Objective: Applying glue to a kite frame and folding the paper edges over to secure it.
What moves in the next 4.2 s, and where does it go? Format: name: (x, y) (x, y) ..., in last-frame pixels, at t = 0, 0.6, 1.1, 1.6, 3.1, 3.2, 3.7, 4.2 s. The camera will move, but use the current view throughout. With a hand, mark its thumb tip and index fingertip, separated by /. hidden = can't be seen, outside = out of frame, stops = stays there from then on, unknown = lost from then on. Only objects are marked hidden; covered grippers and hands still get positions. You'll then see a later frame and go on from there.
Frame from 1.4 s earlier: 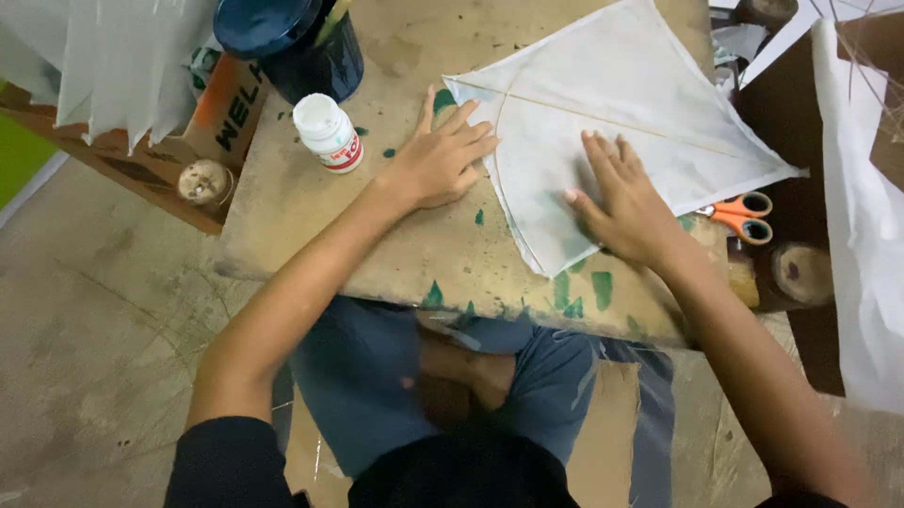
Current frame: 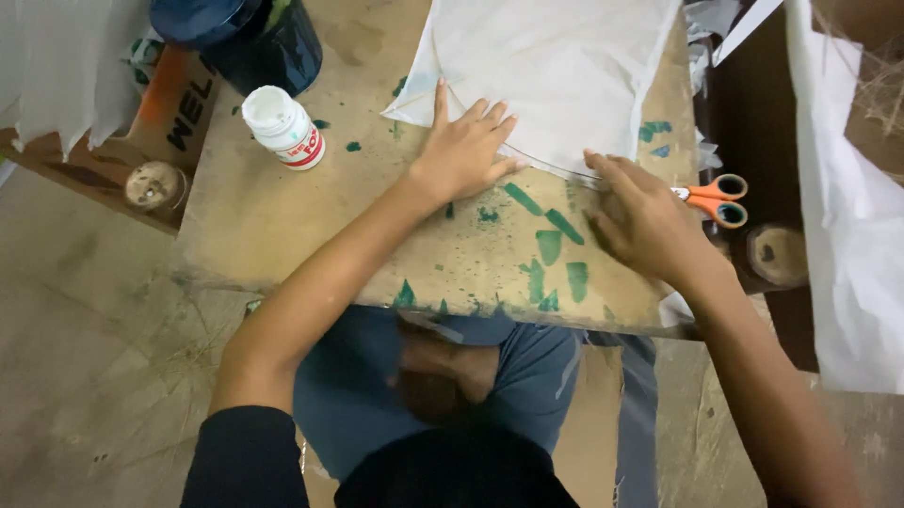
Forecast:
left hand: (527, 162)/(515, 116) (534, 172)/(541, 138) (566, 179)/(564, 153) (567, 164)/(562, 159) (541, 164)/(542, 152) (540, 161)/(542, 151) (546, 147)/(538, 149) (557, 131)/(559, 103)
right hand: (590, 216)/(588, 154) (612, 176)/(616, 138) (619, 170)/(624, 149) (623, 170)/(624, 140) (582, 157)/(582, 128) (583, 157)/(583, 129) (582, 157)/(579, 131) (589, 156)/(590, 122)

